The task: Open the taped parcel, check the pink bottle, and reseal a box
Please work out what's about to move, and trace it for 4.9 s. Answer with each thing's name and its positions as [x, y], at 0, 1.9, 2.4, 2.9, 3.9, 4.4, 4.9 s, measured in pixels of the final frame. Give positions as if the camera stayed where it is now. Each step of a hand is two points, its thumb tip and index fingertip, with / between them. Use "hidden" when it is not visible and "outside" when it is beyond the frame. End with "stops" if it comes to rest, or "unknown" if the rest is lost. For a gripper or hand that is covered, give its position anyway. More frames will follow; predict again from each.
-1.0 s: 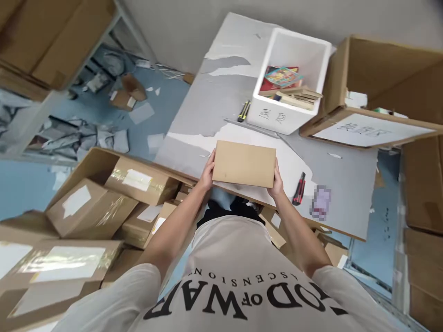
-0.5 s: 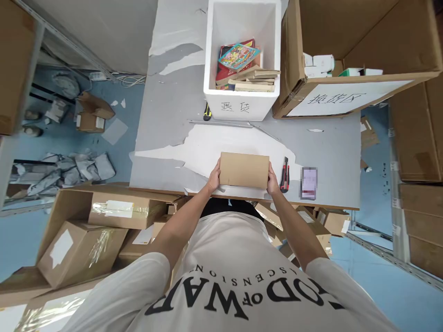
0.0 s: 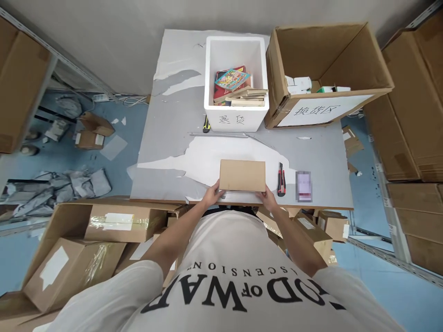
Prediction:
left hand: [224, 192]/[224, 182] [223, 174]/[222, 173] [222, 197]/[221, 175] [222, 188]/[219, 175] [226, 180]/[217, 167] [222, 180]/[219, 169] [223, 170]/[220, 169]
right hand: [256, 195]/[258, 182] [261, 174]/[261, 177] unknown

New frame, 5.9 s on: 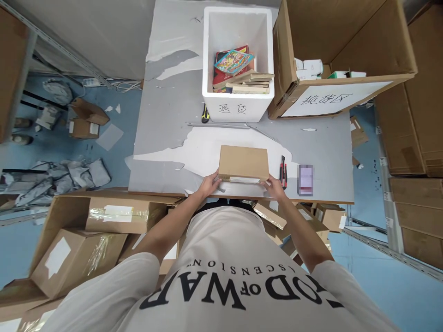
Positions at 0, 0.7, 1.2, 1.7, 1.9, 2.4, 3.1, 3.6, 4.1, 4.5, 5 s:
red and black utility knife: [283, 172] [283, 172] [287, 162] [228, 158] [224, 157] [279, 161] [289, 169] [289, 173] [287, 189] [285, 171] [285, 154]
left hand: [221, 178]/[223, 172] [230, 172]/[231, 162] [230, 174]/[237, 169] [231, 175]/[238, 169] [231, 174]/[238, 168] [230, 173]/[238, 167] [239, 173]/[237, 162] [239, 174]/[236, 162] [240, 172]/[237, 161] [224, 146]/[222, 141] [221, 166]/[219, 162]
right hand: [261, 182]/[259, 174] [266, 165]/[265, 164] [283, 167]/[287, 163] [244, 164]/[232, 156] [248, 163]/[234, 156] [298, 171]/[276, 163] [282, 179]/[284, 168] [281, 184]/[281, 172] [284, 198]/[283, 186] [276, 175]/[274, 173] [277, 157]/[275, 156]

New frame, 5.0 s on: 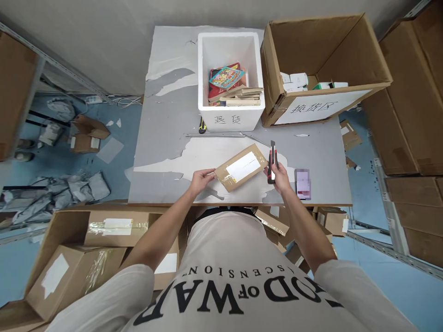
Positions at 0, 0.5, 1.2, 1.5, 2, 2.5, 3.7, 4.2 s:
small brown cardboard parcel: [241, 167] [238, 169] [239, 169] [237, 169] [235, 165] [231, 167] [232, 169] [232, 171]
red and black utility knife: [272, 162] [255, 146] [260, 191] [256, 192] [267, 160] [256, 152] [269, 186] [284, 190]
left hand: [218, 175]/[217, 171] [226, 192]/[224, 189] [234, 147]/[234, 144] [232, 148]/[232, 147] [212, 165]/[210, 162] [223, 177]/[213, 160] [233, 183]/[224, 158] [230, 178]/[226, 162]
right hand: [271, 164]/[270, 162] [253, 146]/[255, 146] [261, 194]/[259, 192] [258, 193]/[256, 192] [268, 161]/[267, 160] [257, 154]/[257, 153] [270, 195]/[268, 183] [284, 196]/[284, 183]

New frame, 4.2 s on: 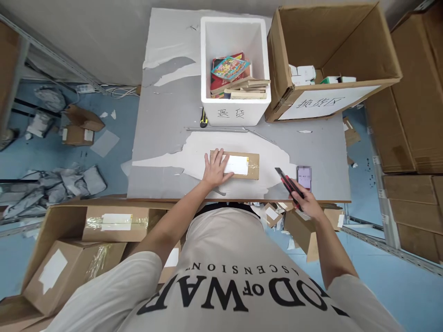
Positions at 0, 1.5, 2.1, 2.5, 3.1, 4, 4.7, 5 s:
small brown cardboard parcel: [235, 166] [234, 164] [235, 160] [235, 162] [236, 167] [233, 167] [236, 161] [239, 156]
red and black utility knife: [289, 186] [270, 182] stops
crumpled white paper slip: hidden hidden hidden [212, 172] [212, 172] [212, 172] [212, 172] [220, 166]
left hand: [233, 173]/[229, 157] [231, 191]/[231, 172] [220, 179]/[223, 161] [222, 164]/[220, 164] [220, 176]/[221, 175] [220, 185]/[218, 171] [215, 176]/[217, 177] [220, 173]/[221, 174]
right hand: [288, 192]/[287, 179] [238, 160]/[233, 153] [243, 154]/[235, 151] [245, 176]/[245, 163] [254, 182]/[254, 173] unknown

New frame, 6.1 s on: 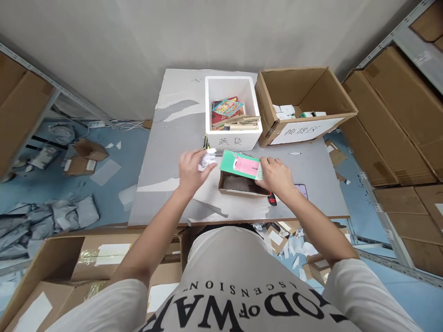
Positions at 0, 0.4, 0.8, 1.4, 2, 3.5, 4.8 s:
small brown cardboard parcel: [242, 184] [242, 184] [241, 183] [232, 167] stops
green and white product box: [242, 166] [255, 170] [258, 169] [251, 190] [242, 202] [247, 204] [245, 205]
crumpled white paper slip: [208, 159] [190, 193] stops
left hand: [214, 166]/[205, 155] [204, 196]/[195, 186] [231, 189]/[234, 189] [248, 204]/[234, 179] [245, 208]/[240, 192] [241, 208]/[249, 202] [246, 204]/[241, 190]
right hand: [260, 178]/[262, 166] [263, 188]/[273, 177] [263, 187]/[275, 177] [240, 202]/[248, 195] [239, 208]/[237, 193] [253, 198]/[250, 198] [247, 200]/[246, 193]

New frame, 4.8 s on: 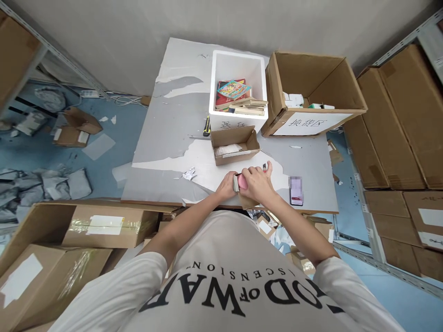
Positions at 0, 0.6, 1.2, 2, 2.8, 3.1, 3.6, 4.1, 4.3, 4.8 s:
green and white product box: [242, 189] [239, 190] [237, 206] [237, 206] [237, 206] [237, 206] [237, 206] [233, 202] [239, 201] [237, 199]
pink bottle: [243, 182] [260, 171] [247, 149] [253, 154] [248, 149] [247, 154] [252, 155] [259, 164] [252, 173] [254, 175]
left hand: [242, 190]/[238, 176] [237, 190]/[231, 171] [251, 177]/[239, 147] [246, 177]/[240, 160] [245, 179]/[229, 163] [242, 180]/[229, 169] [245, 193]/[230, 168] [223, 205]/[233, 196] [228, 204]/[235, 194] [227, 201]/[234, 193]
right hand: [244, 185]/[244, 178] [280, 177]/[280, 159] [261, 168]/[250, 167] [266, 129]/[266, 125] [281, 120]/[278, 109] [262, 128]/[261, 125] [272, 126]/[268, 125] [285, 146]/[283, 137] [277, 166]/[280, 157] [277, 174]/[280, 167]

